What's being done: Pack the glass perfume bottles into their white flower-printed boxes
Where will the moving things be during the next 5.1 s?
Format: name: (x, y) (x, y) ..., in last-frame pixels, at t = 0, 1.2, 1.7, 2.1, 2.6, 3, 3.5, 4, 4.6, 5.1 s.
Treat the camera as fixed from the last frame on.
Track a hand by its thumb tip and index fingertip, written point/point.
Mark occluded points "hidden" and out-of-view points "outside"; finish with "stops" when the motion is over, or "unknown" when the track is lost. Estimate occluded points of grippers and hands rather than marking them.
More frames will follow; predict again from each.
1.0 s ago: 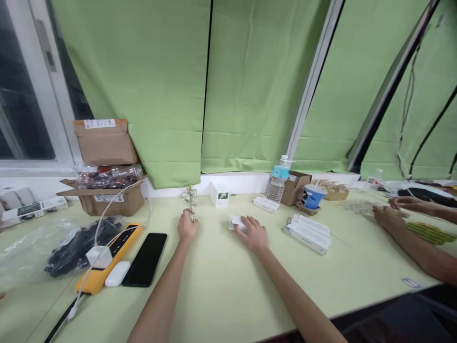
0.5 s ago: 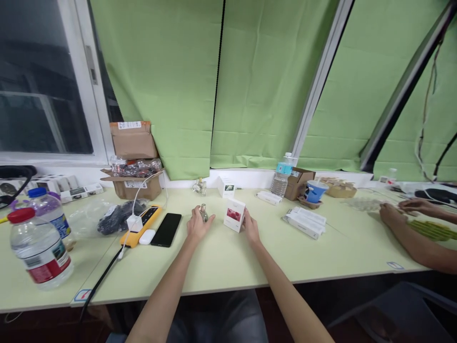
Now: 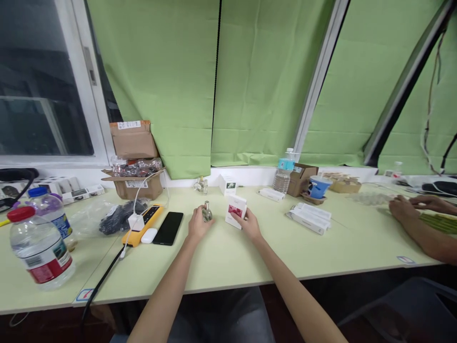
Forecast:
white box with red flower print: (236, 212) (227, 196) (228, 196) (228, 196) (232, 194) (236, 193) (240, 195) (236, 201) (220, 219) (217, 221)
clear glass perfume bottle: (207, 212) (206, 183) (206, 187) stops
gold-capped glass perfume bottle: hidden hidden hidden hidden hidden (217, 188) (222, 190) (218, 202) (194, 211) (199, 203)
left hand: (212, 221)/(206, 209) (208, 174)/(201, 171) (211, 183)/(201, 174) (213, 183)/(207, 177) (213, 185)/(210, 179) (219, 188)/(217, 179) (223, 194)/(222, 185) (223, 208)/(218, 203) (201, 212)/(198, 211) (208, 205)/(204, 201)
right hand: (233, 215)/(236, 209) (227, 199)/(225, 198) (227, 198)/(226, 197) (227, 198)/(226, 197) (230, 195)/(229, 197) (234, 193)/(233, 195) (238, 196)/(239, 195) (234, 204)/(234, 201) (219, 225)/(216, 218) (214, 227)/(212, 221)

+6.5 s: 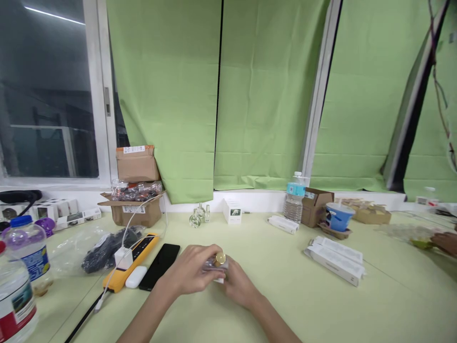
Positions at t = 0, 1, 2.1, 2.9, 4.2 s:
white box with red flower print: (218, 273) (215, 264) (215, 262) (212, 262) (211, 267)
gold-capped glass perfume bottle: (217, 263) (212, 254) (210, 255) hidden hidden
left hand: (223, 276)/(224, 262) (216, 262)/(209, 261) (211, 256)/(210, 247) (217, 269)/(210, 246) (203, 266)/(207, 258)
right hand: (215, 278)/(209, 265) (210, 281)/(210, 263) (211, 278)/(209, 263) (212, 274)/(215, 252) (221, 267)/(222, 263)

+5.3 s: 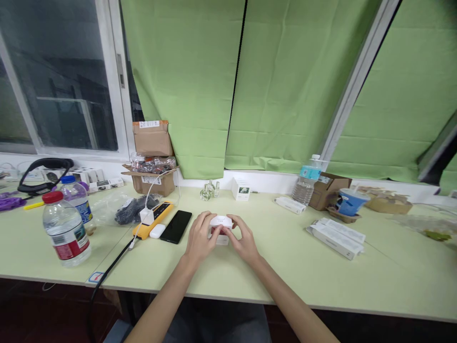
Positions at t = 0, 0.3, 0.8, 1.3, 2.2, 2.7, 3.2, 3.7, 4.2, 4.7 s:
white box with red flower print: (221, 230) (221, 229) (221, 228) (226, 222) (245, 193) stops
white box with green flower print: (291, 205) (291, 205) (291, 205) (291, 205) (291, 205) (279, 208) (267, 211) (223, 220) (239, 220) (232, 212)
left hand: (219, 228)/(219, 218) (218, 227)/(218, 218) (218, 226)/(218, 217) (218, 233)/(216, 212) (234, 203)/(231, 194) (228, 202)/(228, 195) (226, 207)/(228, 201) (220, 214)/(221, 209) (236, 225)/(233, 212) (229, 220)/(229, 212)
right hand: (228, 229)/(227, 217) (227, 230)/(226, 216) (225, 230)/(223, 217) (229, 224)/(230, 211) (249, 194)/(255, 187) unknown

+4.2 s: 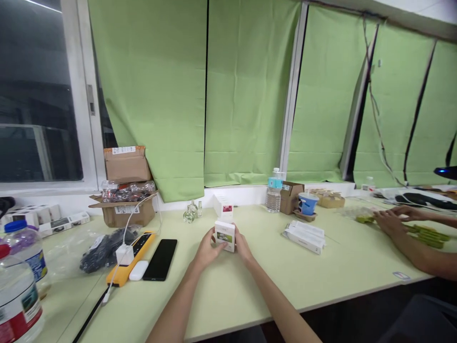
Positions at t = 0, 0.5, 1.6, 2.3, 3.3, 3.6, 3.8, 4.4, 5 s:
white box with green flower print: (225, 236) (218, 229) (215, 224) (216, 223) (215, 225) (218, 226) (216, 228) (208, 234) (208, 238)
round greenish glass perfume bottle: (189, 214) (189, 214) (191, 215) (196, 227) (198, 229) (194, 226) (192, 214) (211, 212) (211, 222)
left hand: (223, 242)/(219, 229) (215, 238)/(214, 230) (196, 221)/(188, 212) (200, 232)/(196, 229) (201, 232)/(197, 229) (199, 227)/(193, 225) (198, 216)/(190, 215) (215, 219)/(209, 208) (213, 228)/(210, 218)
right hand: (233, 225)/(223, 230) (220, 235)/(221, 232) (218, 234)/(218, 226) (221, 227)/(224, 213) (213, 222)/(214, 211) (217, 225)/(220, 214) (217, 227)/(218, 217) (206, 239)/(208, 226) (208, 236)/(217, 229)

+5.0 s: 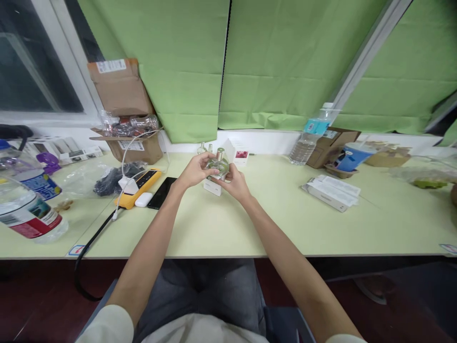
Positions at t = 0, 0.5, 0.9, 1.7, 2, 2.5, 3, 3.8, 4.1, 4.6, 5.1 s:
left hand: (220, 173)/(218, 161) (217, 170)/(216, 160) (213, 171)/(218, 163) (217, 174)/(215, 172) (225, 174)/(214, 178) (217, 168)/(215, 173) (201, 162)/(204, 166) (214, 170)/(212, 166) (220, 172)/(216, 166) (218, 171)/(218, 171) (218, 172)/(217, 172)
right hand: (213, 180)/(225, 174) (211, 185)/(213, 174) (211, 188)/(212, 176) (209, 185)/(210, 174) (210, 186)/(213, 177) (210, 186)/(210, 174) (212, 182)/(221, 167) (223, 170)/(224, 164) (227, 168)/(225, 164) (222, 172)/(220, 168) (222, 171)/(220, 168)

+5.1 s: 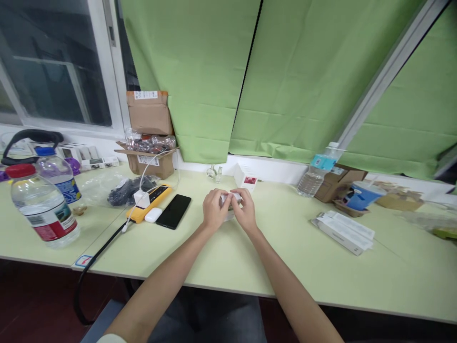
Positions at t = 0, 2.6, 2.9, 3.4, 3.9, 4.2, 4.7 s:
white box with green flower print: (229, 205) (251, 185) stops
white box with green flower print: (351, 224) (264, 201) (224, 205) (220, 206) (219, 207) (218, 211) (226, 206)
white box with dark green flower print: (343, 235) (268, 219) (233, 224) (229, 227) (255, 212) (254, 211) (256, 208)
left hand: (230, 197)/(229, 197) (228, 188)/(223, 178) (216, 209)/(218, 194) (214, 218)/(220, 211) (216, 208)/(218, 208) (210, 197)/(209, 195) (216, 201)/(216, 198)
right hand: (234, 196)/(231, 193) (262, 211)/(264, 202) (243, 204)/(241, 204) (233, 233)/(234, 213) (271, 206)/(255, 202) (253, 213)/(257, 202) (249, 218)/(256, 204)

